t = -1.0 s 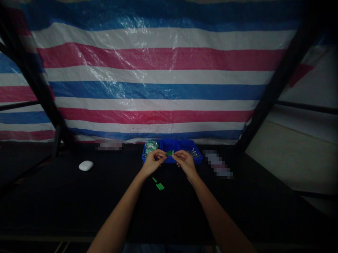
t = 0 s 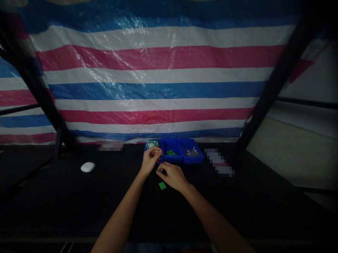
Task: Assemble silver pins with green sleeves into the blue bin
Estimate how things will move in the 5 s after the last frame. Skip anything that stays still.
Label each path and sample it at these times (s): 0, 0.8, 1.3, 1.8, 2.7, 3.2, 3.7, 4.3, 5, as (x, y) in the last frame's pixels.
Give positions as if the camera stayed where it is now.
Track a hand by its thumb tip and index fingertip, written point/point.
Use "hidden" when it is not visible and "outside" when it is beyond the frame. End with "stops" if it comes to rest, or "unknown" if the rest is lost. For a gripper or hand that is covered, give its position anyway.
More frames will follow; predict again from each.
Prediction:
green sleeve: (157, 172) (169, 157) (170, 155) (170, 156) (169, 156) (169, 156) (170, 155) (168, 156) (174, 152)
left hand: (163, 152)/(162, 152) (170, 160)/(168, 157) (171, 160)/(172, 161) (170, 159)/(171, 160) (168, 158)/(170, 153) (169, 157)/(170, 154) (172, 160)/(170, 158) (171, 159)/(168, 157) (123, 152)/(117, 148)
right hand: (160, 172)/(159, 172) (171, 157)/(172, 151) (171, 157)/(170, 153) (171, 156)/(171, 155) (170, 159)/(171, 158) (170, 159)/(170, 157) (172, 157)/(171, 154) (170, 158)/(168, 155) (174, 153)/(174, 151)

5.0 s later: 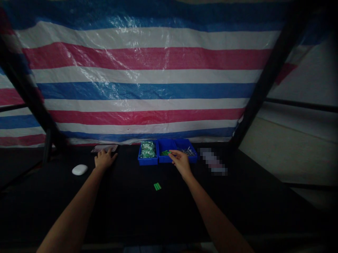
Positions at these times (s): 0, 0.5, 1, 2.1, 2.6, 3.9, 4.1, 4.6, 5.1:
green sleeve: (156, 184) (156, 184) (156, 184) (156, 184) (157, 183) (167, 154) (169, 155) (167, 155) (166, 156)
left hand: (117, 154)/(111, 150) (115, 151)/(109, 150) (117, 152)/(106, 147) (117, 154)/(110, 150) (116, 151)/(109, 149) (164, 155)/(164, 153) (169, 159)/(168, 156) (168, 159)/(168, 158) (166, 156)/(165, 152)
right hand: (169, 154)/(169, 151) (169, 154)/(168, 152) (168, 155)/(168, 153) (157, 185)/(156, 177) (158, 188)/(157, 182) (169, 157)/(169, 153) (170, 157)/(169, 151) (168, 158)/(168, 155) (166, 160)/(168, 158)

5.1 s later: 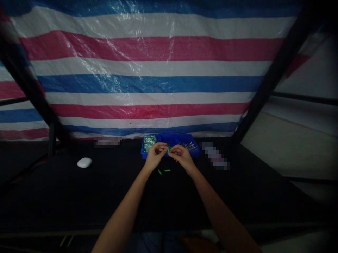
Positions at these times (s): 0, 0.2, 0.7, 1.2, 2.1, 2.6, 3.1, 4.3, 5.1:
green sleeve: (167, 171) (167, 171) (167, 171) (167, 171) (167, 171) (168, 165) (169, 159) (166, 150) (169, 150)
left hand: (168, 150)/(168, 146) (168, 150)/(168, 146) (169, 150)/(168, 147) (171, 152)/(169, 148) (170, 154)/(168, 150) (170, 172)/(170, 167) (171, 161)/(171, 160) (165, 148)/(165, 150) (170, 154)/(168, 151)
right hand: (169, 153)/(171, 152) (169, 154)/(171, 150) (169, 154)/(168, 150) (173, 151)/(172, 146) (171, 150)/(170, 148) (173, 150)/(172, 145) (172, 150)/(170, 148) (166, 154)/(166, 153) (170, 149)/(168, 147)

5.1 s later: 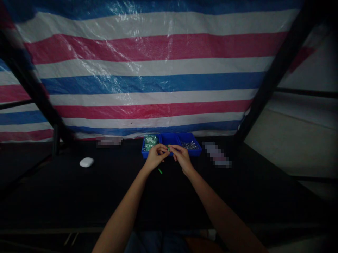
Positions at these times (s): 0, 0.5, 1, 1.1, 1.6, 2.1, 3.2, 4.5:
green sleeve: (161, 171) (161, 171) (161, 171) (161, 171) (161, 171) (161, 171) (164, 157) (170, 148)
left hand: (170, 153)/(168, 150) (170, 153)/(168, 150) (169, 152)/(166, 148) (168, 151)/(166, 147) (166, 148)/(165, 145) (166, 149)/(165, 145) (165, 148)/(164, 145) (170, 152)/(170, 151)
right hand: (171, 148)/(168, 146) (172, 147)/(168, 146) (169, 150)/(168, 149) (169, 150)/(168, 149) (169, 150)/(170, 147) (173, 147)/(173, 144) (164, 158)/(163, 157) (171, 150)/(170, 145)

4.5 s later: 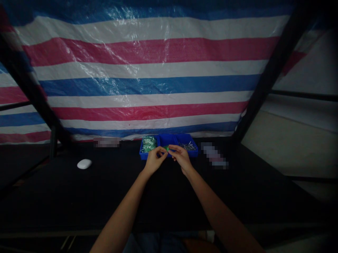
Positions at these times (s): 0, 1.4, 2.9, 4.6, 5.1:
blue bin with shiny green bag: (148, 145) (148, 145) (150, 146) (142, 147) (140, 148)
blue bin of silver pins: (187, 145) (187, 145) (187, 145) (184, 145) (178, 145)
left hand: (168, 153)/(167, 153) (165, 151)/(164, 145) (142, 147)/(138, 141) (134, 147)/(131, 142) (120, 147)/(117, 144)
right hand: (169, 151)/(168, 146) (167, 153)/(167, 151) (171, 151)/(169, 151) (187, 145)/(188, 138) (179, 148)/(182, 140)

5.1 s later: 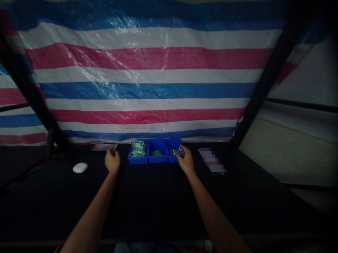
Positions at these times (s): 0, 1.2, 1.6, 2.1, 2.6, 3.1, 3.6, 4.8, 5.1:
blue bin with shiny green bag: (138, 153) (138, 153) (138, 153) (139, 152) (139, 151) (136, 151) (130, 151) stops
blue bin of green sleeves: (157, 151) (157, 151) (157, 151) (157, 150) (158, 151) (157, 150) (150, 150) stops
blue bin of silver pins: (176, 150) (176, 151) (176, 150) (176, 150) (177, 150) (175, 151) (170, 150) (169, 150) hidden
left hand: (118, 151)/(115, 148) (115, 153)/(109, 149) (115, 147)/(111, 143) (135, 148)/(132, 145) (136, 149)/(133, 145) (161, 162)/(158, 153) (153, 156)/(149, 157) stops
right hand: (177, 153)/(180, 145) (177, 153)/(180, 145) (177, 153)/(180, 144) (185, 150)/(188, 146) (186, 150)/(188, 146) (179, 152)/(183, 146) (173, 156)/(177, 146) (173, 156)/(175, 146) unknown

